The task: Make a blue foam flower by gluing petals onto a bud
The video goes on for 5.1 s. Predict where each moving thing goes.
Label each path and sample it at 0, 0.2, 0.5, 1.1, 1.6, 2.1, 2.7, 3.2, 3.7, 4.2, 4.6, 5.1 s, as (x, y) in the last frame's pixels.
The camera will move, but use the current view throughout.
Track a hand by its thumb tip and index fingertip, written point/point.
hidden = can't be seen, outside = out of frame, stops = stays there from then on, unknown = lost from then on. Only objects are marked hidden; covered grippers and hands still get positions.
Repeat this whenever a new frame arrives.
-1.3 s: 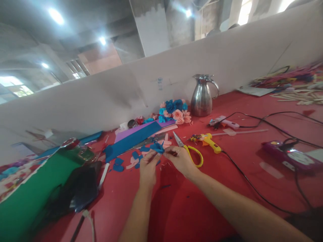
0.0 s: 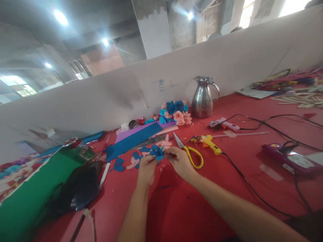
blue foam flower: (157, 152) (158, 152) (158, 151) (157, 150) (161, 150) (137, 143) (150, 154) (143, 151) stops
blue foam petal: hidden hidden hidden hidden hidden (155, 161) (157, 160) (160, 154) (161, 158) (163, 153) stops
left hand: (164, 158)/(161, 157) (163, 157)/(161, 156) (163, 157)/(162, 157) (162, 155)/(162, 154) (164, 157)/(164, 155) (143, 150)/(140, 151) (157, 164)/(154, 162) (158, 153)/(154, 155) (160, 152)/(157, 156) stops
right hand: (165, 155)/(163, 157) (164, 155)/(164, 158) (165, 156)/(163, 157) (170, 145)/(168, 151) (169, 149)/(170, 152) (166, 151)/(170, 154) (165, 152)/(168, 161) (168, 151)/(168, 155) (163, 156)/(165, 157) (164, 155)/(166, 158) (166, 151)/(168, 154) (165, 156)/(165, 159)

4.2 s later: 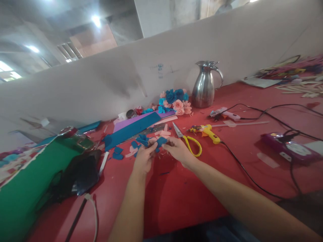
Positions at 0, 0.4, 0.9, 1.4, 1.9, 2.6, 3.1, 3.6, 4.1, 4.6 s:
blue foam flower: (143, 141) (142, 140) (143, 140) (143, 140) (143, 141) (143, 142) (157, 146) stops
blue foam petal: (161, 142) (159, 143) (159, 143) (160, 143) (161, 143) (161, 145) (168, 161) stops
yellow hot glue gun: (208, 132) (208, 132) (208, 132) (208, 132) (208, 132) (208, 132) (206, 131) (204, 130) (192, 149) (185, 157)
left hand: (159, 143)/(156, 143) (158, 142)/(154, 143) (159, 142)/(155, 145) (159, 142)/(156, 144) (159, 143)/(154, 146) (159, 143)/(156, 146) (164, 157)/(162, 157) stops
right hand: (162, 144)/(164, 146) (164, 140)/(166, 143) (162, 144)/(162, 148) (164, 140)/(169, 147) (165, 146)/(168, 148) (168, 136)/(168, 141) (211, 138)/(215, 137) (204, 144)/(201, 140) (191, 158)/(196, 161) (183, 164)/(189, 168)

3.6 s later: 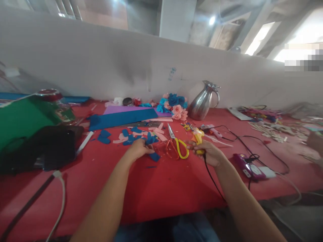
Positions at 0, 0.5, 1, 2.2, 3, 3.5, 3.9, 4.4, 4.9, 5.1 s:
blue foam flower: (151, 140) (151, 140) (152, 140) (153, 141) (150, 137) (156, 133) (154, 129) (156, 134) (161, 133) (161, 132)
blue foam petal: (154, 157) (154, 157) (154, 157) (154, 157) (154, 148) (167, 129) (166, 129) (163, 129) stops
yellow hot glue gun: (198, 136) (185, 149) (176, 155) (196, 136) (196, 140) stops
left hand: (154, 152)/(152, 150) (152, 153)/(151, 151) (153, 152)/(151, 151) (151, 156)/(150, 152) (153, 149)/(153, 145) (156, 138)/(156, 142) (158, 137)/(158, 142) (162, 138)/(162, 143) stops
right hand: (194, 148)/(192, 144) (182, 157)/(185, 161) (173, 161)/(177, 166) (190, 136)/(191, 141) (157, 148)/(154, 149) (174, 127)/(172, 130) (173, 127)/(170, 129) (172, 128)/(168, 130) (171, 129)/(165, 130) (170, 129)/(165, 131)

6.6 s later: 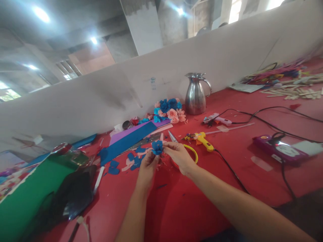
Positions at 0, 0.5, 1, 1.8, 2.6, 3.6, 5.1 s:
blue foam flower: (157, 147) (157, 148) (156, 148) (156, 147) (157, 149) (158, 150) (152, 143)
left hand: (160, 155)/(161, 153) (159, 156)/(159, 153) (158, 155)/(158, 155) (158, 155)/(158, 154) (159, 158)/(159, 160) (159, 158)/(159, 160) (154, 153)/(154, 151)
right hand: (161, 147)/(157, 150) (160, 148)/(159, 152) (165, 143)/(163, 146) (160, 154)/(159, 154) (157, 158)/(157, 156) (158, 157)/(156, 150) (157, 154)/(158, 151)

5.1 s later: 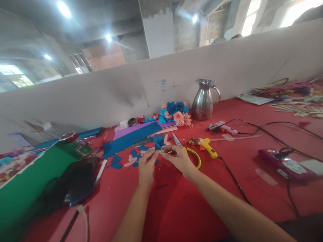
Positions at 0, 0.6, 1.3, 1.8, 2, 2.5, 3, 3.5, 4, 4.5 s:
yellow hot glue gun: (207, 146) (207, 146) (207, 146) (207, 146) (207, 146) (203, 142) (205, 141) (186, 146) (181, 149) (179, 150)
left hand: (159, 152)/(159, 150) (163, 154)/(165, 152) (164, 154)/(163, 150) (165, 155)/(164, 150) (166, 155)/(166, 152) (159, 152)/(159, 150) (156, 151)/(157, 151) (162, 155)/(161, 157) stops
right hand: (162, 153)/(163, 150) (163, 151)/(166, 152) (163, 153)/(165, 153) (165, 152)/(166, 153) (165, 152)/(165, 151) (200, 144)/(201, 140) (205, 145)/(207, 147) (182, 154)/(184, 153) (176, 154)/(178, 155) (176, 155)/(177, 153)

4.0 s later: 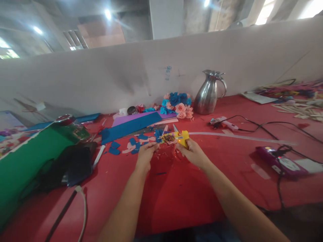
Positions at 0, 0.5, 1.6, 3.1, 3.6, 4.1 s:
yellow hot glue gun: (182, 139) (180, 140) (180, 140) (179, 141) (179, 141) (191, 136)
right hand: (176, 144)/(177, 145) (176, 145)/(176, 144) (177, 145)/(179, 144) (176, 146)/(177, 145) (176, 146)/(178, 146) (191, 138)/(192, 140)

